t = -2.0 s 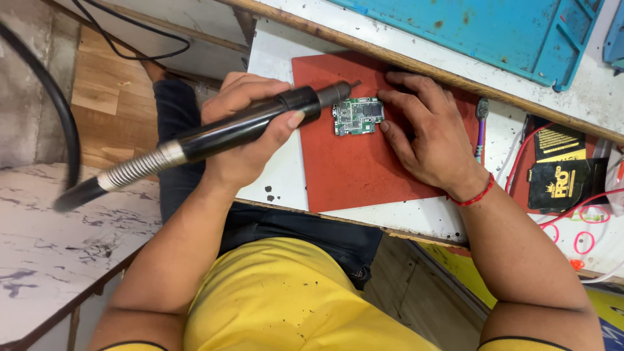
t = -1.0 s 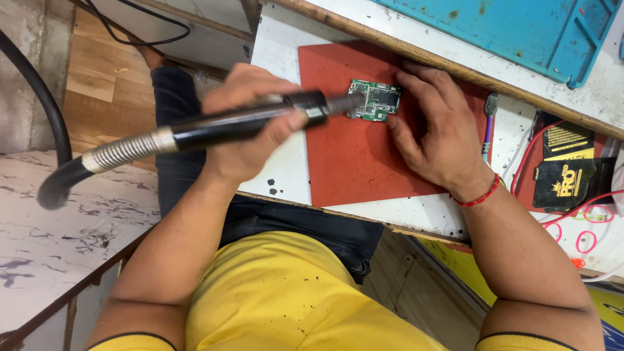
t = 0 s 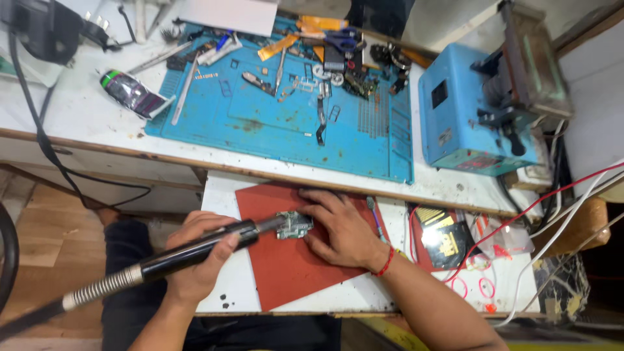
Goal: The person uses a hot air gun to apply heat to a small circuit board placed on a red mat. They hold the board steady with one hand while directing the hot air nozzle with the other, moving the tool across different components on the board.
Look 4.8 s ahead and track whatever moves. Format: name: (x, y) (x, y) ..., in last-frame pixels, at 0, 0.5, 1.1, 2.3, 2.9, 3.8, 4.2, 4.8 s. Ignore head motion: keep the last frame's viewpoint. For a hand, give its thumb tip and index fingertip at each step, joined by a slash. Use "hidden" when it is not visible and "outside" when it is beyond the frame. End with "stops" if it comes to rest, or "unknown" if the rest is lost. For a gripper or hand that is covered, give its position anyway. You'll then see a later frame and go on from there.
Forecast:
black hot air gun: (187, 255) (180, 249) (191, 258) (196, 260) (191, 268) (183, 263) stops
left hand: (234, 236)/(230, 223) (233, 237)/(229, 226) (240, 248)/(234, 234) (246, 243)/(237, 229) (245, 255)/(240, 237) (237, 242)/(225, 224) (237, 245)/(227, 230) (237, 249)/(228, 233)
right hand: (310, 239)/(301, 210) (311, 239)/(301, 209) (307, 233)/(296, 205) (306, 231)/(296, 202) (305, 228)/(297, 207) (304, 226)/(298, 204) (305, 225)/(299, 204) (301, 235)/(292, 205)

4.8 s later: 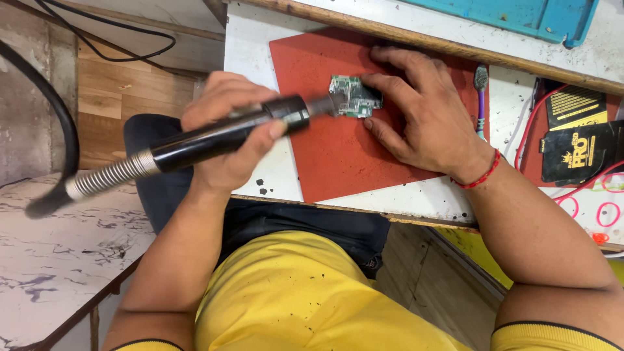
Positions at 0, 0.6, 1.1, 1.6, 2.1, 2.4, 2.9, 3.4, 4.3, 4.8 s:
black hot air gun: (215, 138) (205, 134) (217, 143) (219, 140) (212, 132) (213, 141) (215, 144) (217, 139) (197, 125) (209, 128)
small green circuit board: (356, 97) (356, 93) (349, 96) (344, 108) (344, 107) (346, 99) stops
left hand: (283, 128)/(273, 104) (274, 126)/(264, 106) (289, 148)/(282, 110) (289, 133)/(277, 102) (284, 115)/(266, 87) (287, 142)/(282, 112) (290, 142)/(283, 110) (288, 129)/(271, 95) (264, 101)/(246, 75) (277, 119)/(265, 95)
right hand: (373, 122)/(369, 76) (374, 120)/(373, 72) (377, 112)/(373, 72) (375, 115)/(371, 82) (376, 114)/(371, 82) (375, 113)/(371, 75) (373, 109)/(368, 75) (376, 107)/(376, 72) stops

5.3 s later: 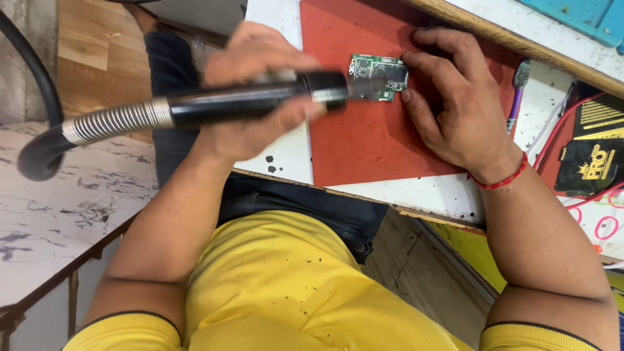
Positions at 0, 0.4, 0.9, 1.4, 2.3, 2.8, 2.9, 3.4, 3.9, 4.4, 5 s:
black hot air gun: (238, 102) (236, 93) (227, 94) (236, 113) (233, 109) (242, 106) (228, 91) (235, 104) (230, 97) (233, 88) (232, 86)
small green circuit board: (378, 77) (380, 73) (380, 64) (381, 71) (383, 68) (378, 75) (379, 75) (383, 66) (384, 70) (383, 75) (380, 76)
left hand: (322, 109)/(313, 69) (320, 104)/(306, 62) (317, 100)/(307, 68) (318, 132)/(316, 91) (317, 126)/(312, 85) (323, 118)/(318, 81) (317, 104)/(309, 70) (320, 118)/(316, 82) (315, 95)/(307, 64) (312, 83)/(297, 52) (312, 82)/(300, 47)
right hand: (407, 92)/(410, 58) (411, 89)/(413, 54) (411, 84)/(416, 52) (410, 90)/(415, 50) (413, 87)/(417, 48) (408, 90)/(411, 52) (408, 93)/(412, 54) (414, 84)/(416, 47) (409, 87)/(412, 49) stops

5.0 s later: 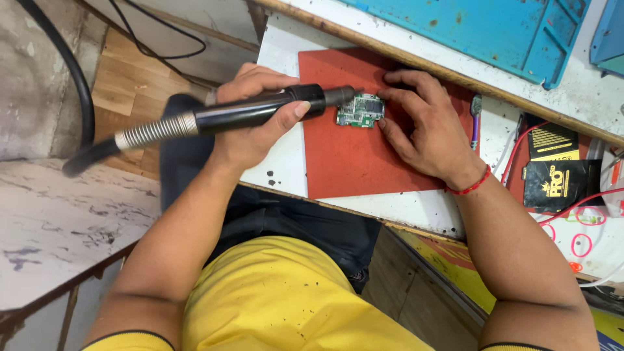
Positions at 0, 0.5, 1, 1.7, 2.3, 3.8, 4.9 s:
black hot air gun: (246, 113) (241, 116) (244, 109) (250, 116) (245, 126) (248, 111) (243, 112)
left hand: (306, 110)/(297, 86) (302, 120)/(300, 100) (306, 106)/(294, 86) (309, 113)/(299, 90) (307, 138)/(303, 107) (313, 121)/(302, 94) (308, 116)/(296, 92)
right hand: (383, 122)/(383, 92) (383, 120)/(383, 90) (381, 118)/(381, 90) (381, 114)/(379, 89) (381, 117)/(378, 89) (382, 120)/(380, 87) (379, 120)/(382, 78)

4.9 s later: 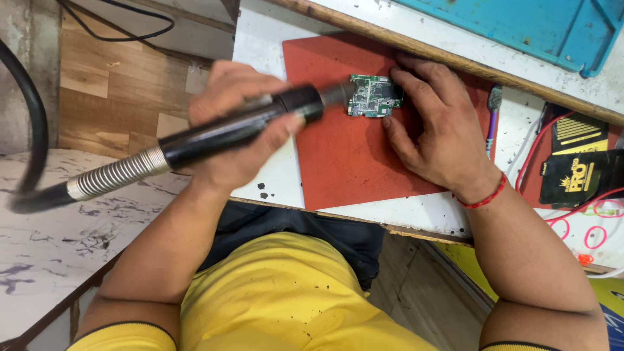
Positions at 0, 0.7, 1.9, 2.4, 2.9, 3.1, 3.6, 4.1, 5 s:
black hot air gun: (224, 131) (222, 128) (225, 137) (231, 147) (237, 133) (239, 139) (233, 125) (231, 132) (222, 127)
left hand: (303, 131)/(287, 99) (295, 116)/(277, 86) (296, 149)/(287, 111) (304, 154)/(294, 116) (302, 131)/(291, 102) (306, 131)/(292, 102) (298, 115)/(282, 87) (299, 130)/(290, 101) (284, 117)/(278, 89)
right hand: (390, 119)/(394, 70) (386, 126)/(389, 79) (392, 120)/(396, 78) (392, 119)/(397, 76) (396, 127)/(399, 81) (397, 128)/(400, 82) (398, 127)/(403, 81) (397, 129)/(399, 83) (403, 116)/(406, 79)

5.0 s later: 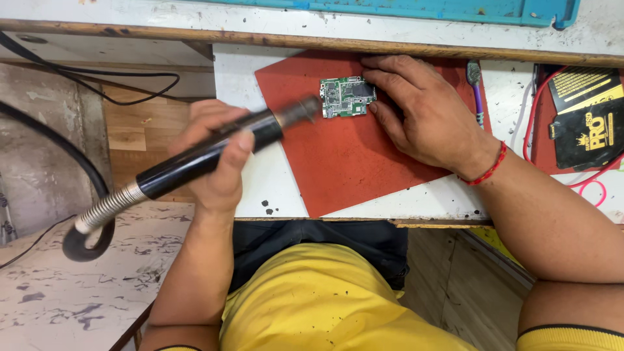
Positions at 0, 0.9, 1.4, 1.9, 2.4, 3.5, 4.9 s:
black hot air gun: (197, 161) (196, 160) (207, 164) (211, 159) (195, 163) (194, 164) (198, 173)
small green circuit board: (347, 97) (343, 100) (344, 98) (338, 97) (338, 97) (334, 108) (337, 96)
left hand: (247, 140)/(243, 116) (249, 136)/(237, 114) (268, 142)/(253, 120) (276, 146)/(264, 119) (255, 146)/(242, 120) (252, 135)/(236, 114) (259, 153)/(242, 123)
right hand: (372, 109)/(364, 74) (369, 111)/(359, 78) (370, 108)/(358, 74) (326, 305)/(307, 274) (317, 236)/(315, 202) (360, 112)/(347, 82) (364, 104)/(356, 77)

